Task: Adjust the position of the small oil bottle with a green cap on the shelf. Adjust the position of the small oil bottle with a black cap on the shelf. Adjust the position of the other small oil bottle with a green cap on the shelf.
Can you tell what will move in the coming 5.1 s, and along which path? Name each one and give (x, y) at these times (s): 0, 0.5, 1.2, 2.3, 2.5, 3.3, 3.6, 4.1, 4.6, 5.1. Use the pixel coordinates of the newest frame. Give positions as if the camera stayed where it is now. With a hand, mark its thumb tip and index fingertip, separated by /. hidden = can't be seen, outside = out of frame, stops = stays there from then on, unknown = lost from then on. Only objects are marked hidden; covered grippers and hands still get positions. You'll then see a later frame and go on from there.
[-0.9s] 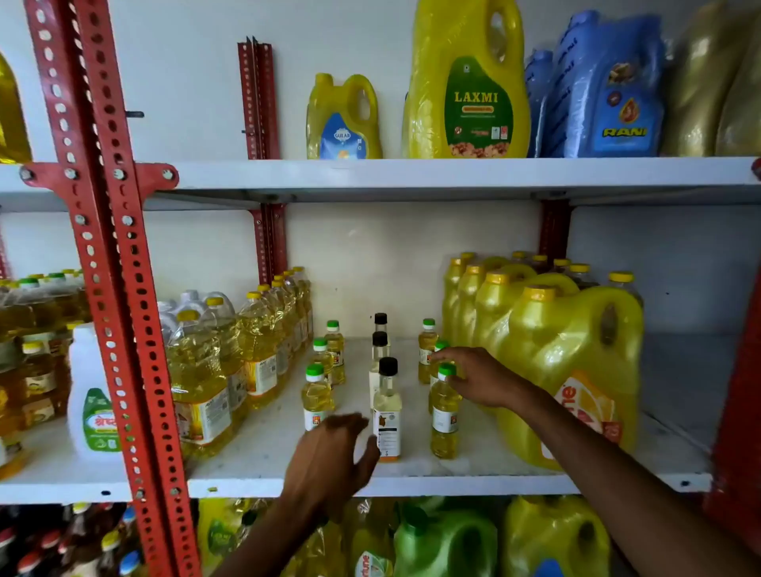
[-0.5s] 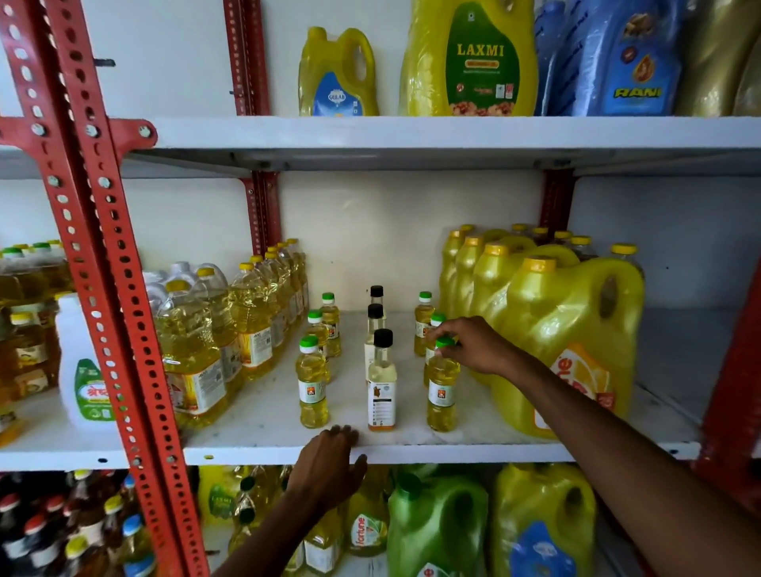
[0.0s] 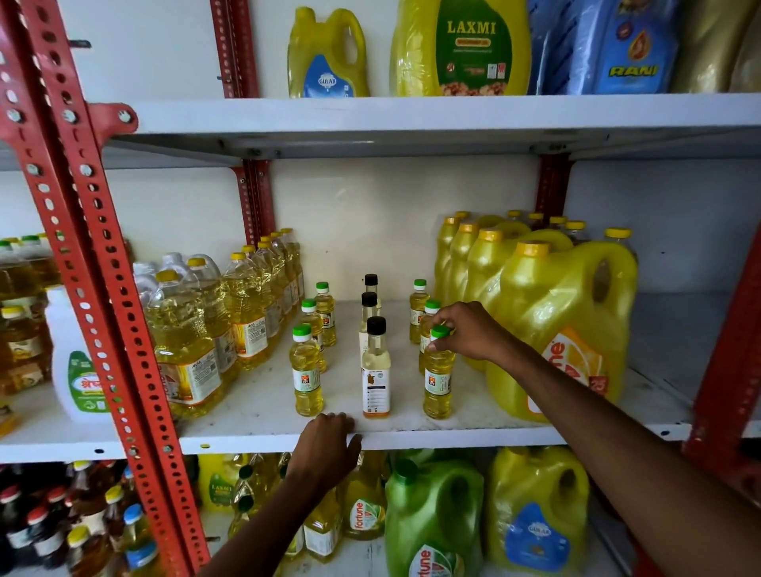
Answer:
small oil bottle with green cap: (306, 371) (306, 371) (306, 371) (306, 371) (306, 371) (306, 371) (306, 371) (302, 371) (302, 380) (298, 385)
left hand: (362, 431)/(355, 418) (363, 437)/(355, 420) (329, 449)/(331, 417) (329, 450)/(327, 419) (329, 452)/(326, 419) (286, 442)/(277, 406) (275, 456)/(275, 419) stops
right hand: (430, 351)/(431, 327) (433, 357)/(436, 333) (385, 342)/(373, 307) (364, 347)/(365, 327) (365, 348)/(367, 328) (330, 326)/(335, 297) (313, 343)/(293, 333) (286, 347)/(291, 329) (288, 354)/(290, 337) (285, 359)/(287, 342)

